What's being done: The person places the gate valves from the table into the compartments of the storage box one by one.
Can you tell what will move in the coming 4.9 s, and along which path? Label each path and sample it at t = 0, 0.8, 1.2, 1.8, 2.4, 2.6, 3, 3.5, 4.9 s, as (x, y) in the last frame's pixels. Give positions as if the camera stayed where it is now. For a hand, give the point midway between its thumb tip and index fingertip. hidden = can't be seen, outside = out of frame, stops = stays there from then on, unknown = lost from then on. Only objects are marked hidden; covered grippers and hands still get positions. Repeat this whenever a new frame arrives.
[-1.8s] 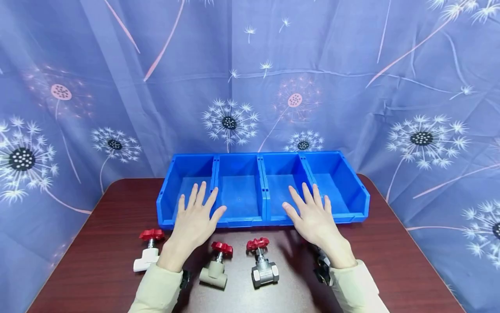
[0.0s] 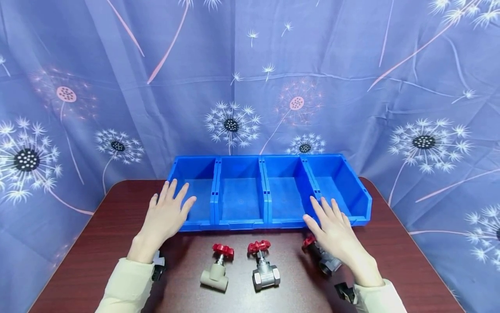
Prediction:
left hand: (194, 191) (177, 182) (171, 179) (170, 177) (173, 177) stops
right hand: (310, 207) (320, 218) (324, 223) (330, 228) (329, 232) (327, 236) (324, 243) (322, 250) (324, 254)

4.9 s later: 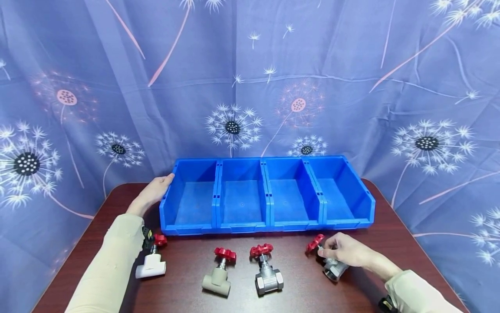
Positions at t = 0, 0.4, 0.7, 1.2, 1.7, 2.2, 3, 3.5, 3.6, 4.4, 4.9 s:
silver metal gate valve with red handwheel: (328, 261) (331, 263) (342, 257) (362, 242) (367, 216) (362, 203) (345, 194) (337, 193) (336, 193) (334, 194) (332, 195)
right hand: (328, 257) (330, 258) (342, 253) (359, 236) (364, 212) (362, 201) (341, 189) (336, 189) (335, 190) (333, 190) (330, 192)

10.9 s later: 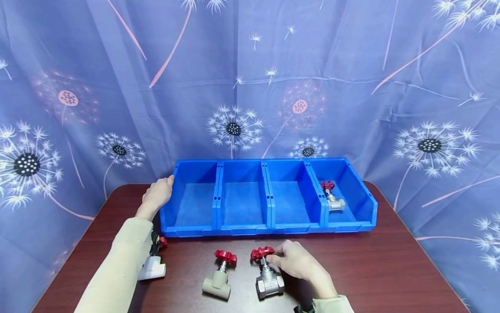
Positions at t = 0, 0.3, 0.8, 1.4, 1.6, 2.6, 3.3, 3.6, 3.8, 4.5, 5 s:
silver metal gate valve with red handwheel: (267, 275) (267, 274) (267, 274) (268, 274) (267, 274) (274, 263) (287, 253) (293, 241) (296, 232) (299, 217) (296, 208)
right hand: (271, 264) (268, 269) (267, 271) (269, 270) (268, 269) (276, 258) (287, 247) (293, 237) (296, 229) (297, 211) (295, 203)

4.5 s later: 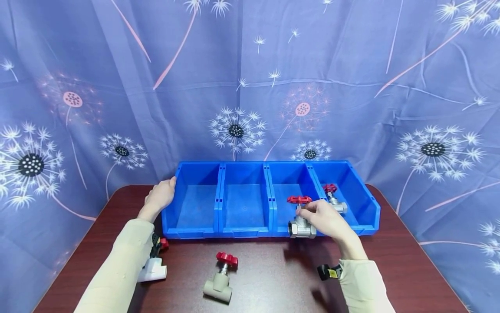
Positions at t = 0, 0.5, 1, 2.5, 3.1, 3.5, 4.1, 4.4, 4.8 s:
silver metal gate valve with red handwheel: (302, 220) (298, 211) (294, 204) (288, 199) stops
right hand: (299, 214) (297, 205) (295, 201) (290, 196) stops

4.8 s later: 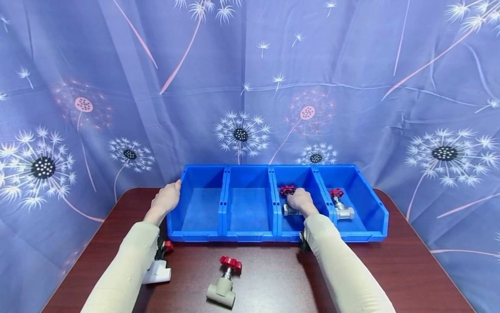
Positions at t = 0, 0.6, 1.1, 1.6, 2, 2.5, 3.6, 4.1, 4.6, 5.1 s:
left hand: (181, 182) (182, 182) (181, 182) (181, 182) (182, 181) (182, 181) (181, 188) (179, 189) (177, 194) (178, 194)
right hand: (294, 200) (293, 199) (292, 193) (294, 180) (307, 170) (327, 168) (371, 180) (373, 185) (372, 189) (372, 190)

